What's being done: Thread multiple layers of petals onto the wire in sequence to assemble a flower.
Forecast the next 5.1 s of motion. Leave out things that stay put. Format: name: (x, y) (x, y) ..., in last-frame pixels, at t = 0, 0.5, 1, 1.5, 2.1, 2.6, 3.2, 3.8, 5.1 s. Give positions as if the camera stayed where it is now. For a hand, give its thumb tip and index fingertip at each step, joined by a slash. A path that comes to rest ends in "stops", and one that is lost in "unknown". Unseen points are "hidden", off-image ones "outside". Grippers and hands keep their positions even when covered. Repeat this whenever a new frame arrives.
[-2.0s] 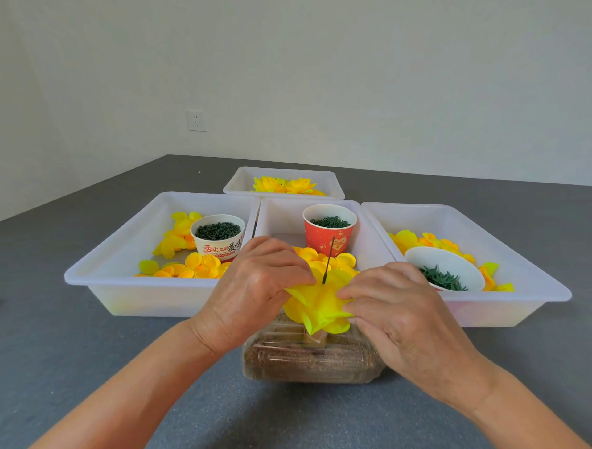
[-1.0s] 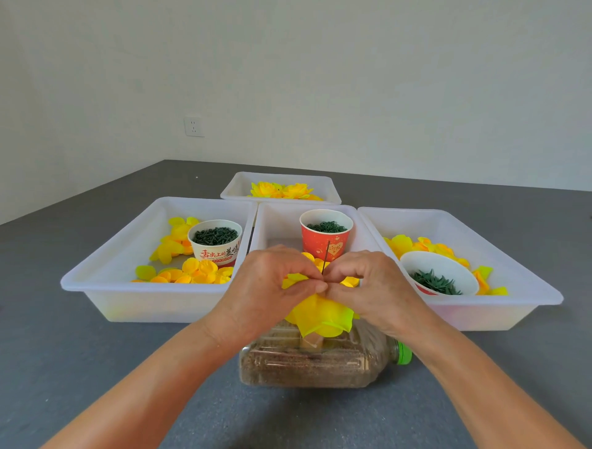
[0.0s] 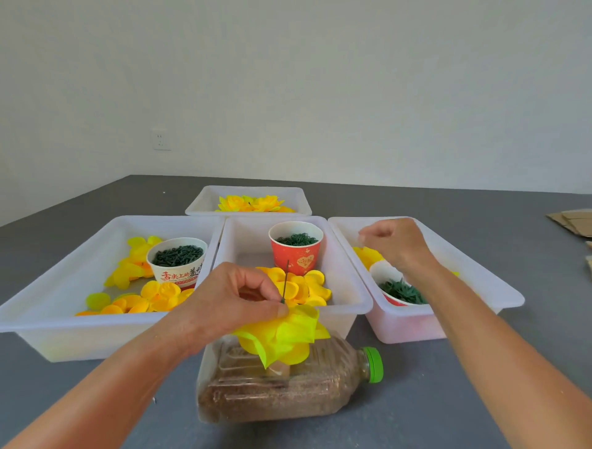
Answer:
yellow-green four-lobed petal layer: hidden (363, 250) (361, 220) (329, 248) (320, 250) (321, 238) (282, 224) (282, 245) (286, 280)
left hand: (287, 311)/(283, 312) (294, 313)/(283, 309) (288, 311)/(281, 309) (280, 312)/(280, 311) (288, 306)/(288, 307) (288, 251)/(267, 187) (274, 219)/(279, 221) (274, 253)/(282, 239) (278, 275)/(283, 250)
right hand: (361, 239)/(357, 239) (368, 258)/(364, 237) (372, 217)/(370, 211) (330, 250)/(331, 241) (320, 251)/(321, 241) (318, 248)/(314, 241) (301, 244)/(294, 227) (285, 247)/(285, 239) (301, 275)/(287, 269)

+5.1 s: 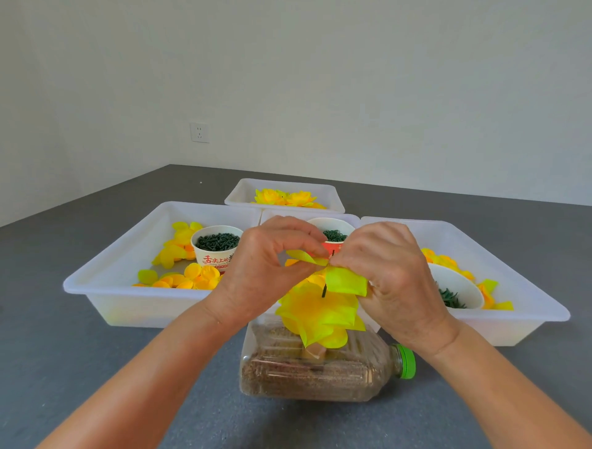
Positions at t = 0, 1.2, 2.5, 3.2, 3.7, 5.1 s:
yellow-green four-lobed petal layer: (331, 270) (318, 297) (320, 306) hidden hidden hidden
left hand: (324, 265)/(333, 242) (307, 279)/(314, 276) (283, 288)/(316, 293) (326, 301)/(323, 299) (329, 297)/(329, 294) (330, 299)/(327, 304)
right hand: (344, 268)/(333, 260) (339, 298)/(330, 293) (331, 293)/(326, 302) (321, 301)/(324, 306) (322, 302)/(327, 304) (433, 289)/(434, 284)

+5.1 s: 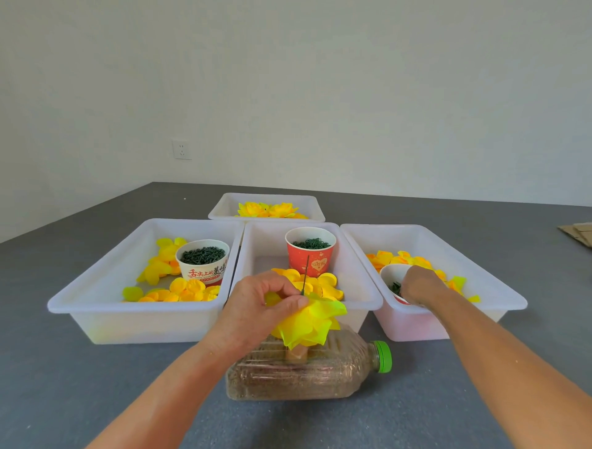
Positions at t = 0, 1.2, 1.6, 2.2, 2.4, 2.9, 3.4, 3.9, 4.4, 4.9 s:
green star-shaped calyx: hidden hidden (410, 266) (344, 251) (320, 246) (304, 259) (302, 269) (298, 293) (302, 294) (303, 300)
left hand: (308, 301)/(305, 306) (309, 298)/(303, 304) (310, 299)/(306, 304) (308, 299)/(304, 304) (308, 299)/(305, 304) (307, 298)/(304, 303) (306, 299)/(304, 303) (300, 307)/(299, 299) (300, 287)/(301, 281) (303, 299)/(300, 296)
right hand: (408, 289)/(410, 284) (405, 280)/(407, 279) (411, 269)/(413, 265) (351, 259)/(342, 245) (328, 257)/(320, 239) (308, 266)/(299, 254) (304, 270)/(300, 258) (296, 294)/(295, 281) (300, 291)/(300, 285) (296, 298)/(297, 292)

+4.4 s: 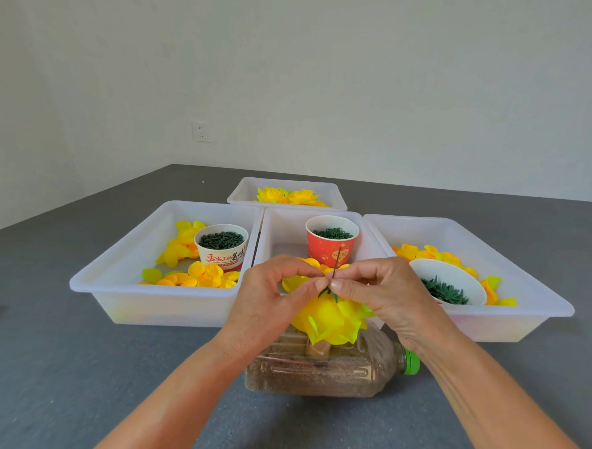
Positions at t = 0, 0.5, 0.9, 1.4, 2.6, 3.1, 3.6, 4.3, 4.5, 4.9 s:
yellow fabric rose: (329, 315) (328, 318) (326, 314) (326, 318) (323, 319) (324, 317) (324, 319) (319, 310) (319, 307) (327, 288)
green star-shaped calyx: (328, 289) (328, 294) (326, 296) (327, 297) (323, 295) (323, 296) (323, 297) (323, 297) (326, 292) (335, 272)
left hand: (327, 281)/(328, 274) (328, 293)/(325, 290) (317, 280)/(319, 281) (327, 294)/(328, 289) (324, 300)/(320, 291) (320, 297)/(323, 287) (319, 299)/(321, 293) (299, 327)/(304, 326) (300, 328)/(303, 307) (322, 321)/(315, 298)
right hand: (326, 284)/(327, 278) (321, 291)/(322, 285) (333, 285)/(328, 282) (324, 297)/(327, 300) (313, 293)/(320, 298) (320, 293)/(319, 293) (321, 297)/(319, 300) (318, 292)/(321, 297) (322, 280)/(320, 287) (331, 260)/(333, 269)

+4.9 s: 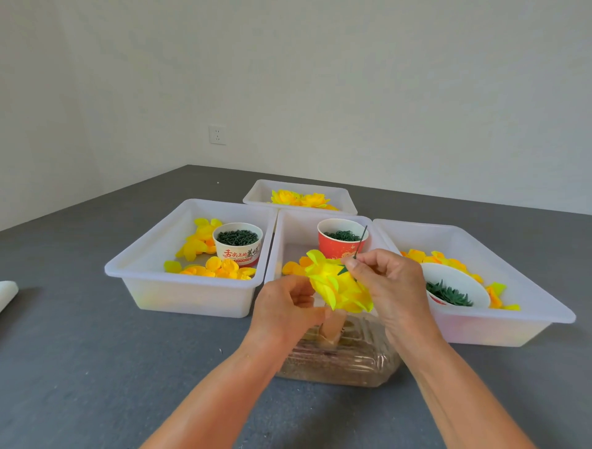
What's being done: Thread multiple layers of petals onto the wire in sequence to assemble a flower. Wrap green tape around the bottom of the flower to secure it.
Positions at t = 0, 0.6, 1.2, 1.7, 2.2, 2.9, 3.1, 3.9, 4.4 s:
yellow fabric rose: (339, 282) (337, 277) (349, 254) (393, 224) (390, 230) (336, 208) (328, 201) (328, 198) (329, 209)
green star-shaped calyx: (347, 268) (342, 263) (354, 237) hidden hidden hidden hidden hidden hidden
left hand: (333, 313)/(328, 291) (342, 318)/(338, 309) (352, 295)/(347, 286) (344, 290)/(347, 296) (345, 291)/(346, 296) (327, 193)/(329, 196) (322, 182)/(320, 184) (306, 190)/(308, 194) (311, 205)/(311, 206)
right hand: (344, 257)/(346, 264) (339, 250)/(341, 258) (350, 228)/(355, 236) (392, 226)/(394, 220) (383, 232)/(379, 233) (339, 221)/(336, 214) (327, 215)/(326, 210) (328, 205)/(322, 202) (334, 212)/(330, 214)

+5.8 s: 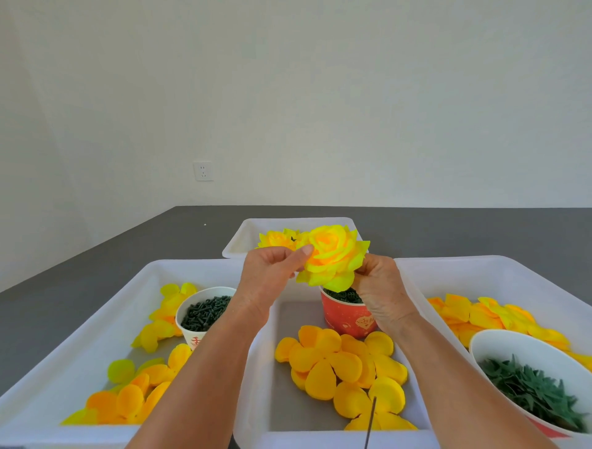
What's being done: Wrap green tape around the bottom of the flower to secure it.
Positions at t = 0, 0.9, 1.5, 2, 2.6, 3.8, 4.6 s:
yellow fabric rose: (331, 256) (320, 271) (319, 275) (325, 273) (329, 268) (335, 262) (330, 264)
left hand: (308, 245)/(306, 265) (298, 257)/(303, 259) (297, 253)/(304, 250) (312, 253)/(309, 250) (318, 265)/(323, 258) (310, 266)/(319, 259) (292, 264)/(316, 249)
right hand: (329, 273)/(326, 263) (317, 286)/(317, 277) (316, 287)/(316, 278) (328, 284)/(330, 282) (331, 277)/(328, 274) (327, 278)/(333, 274) (327, 281)/(330, 273)

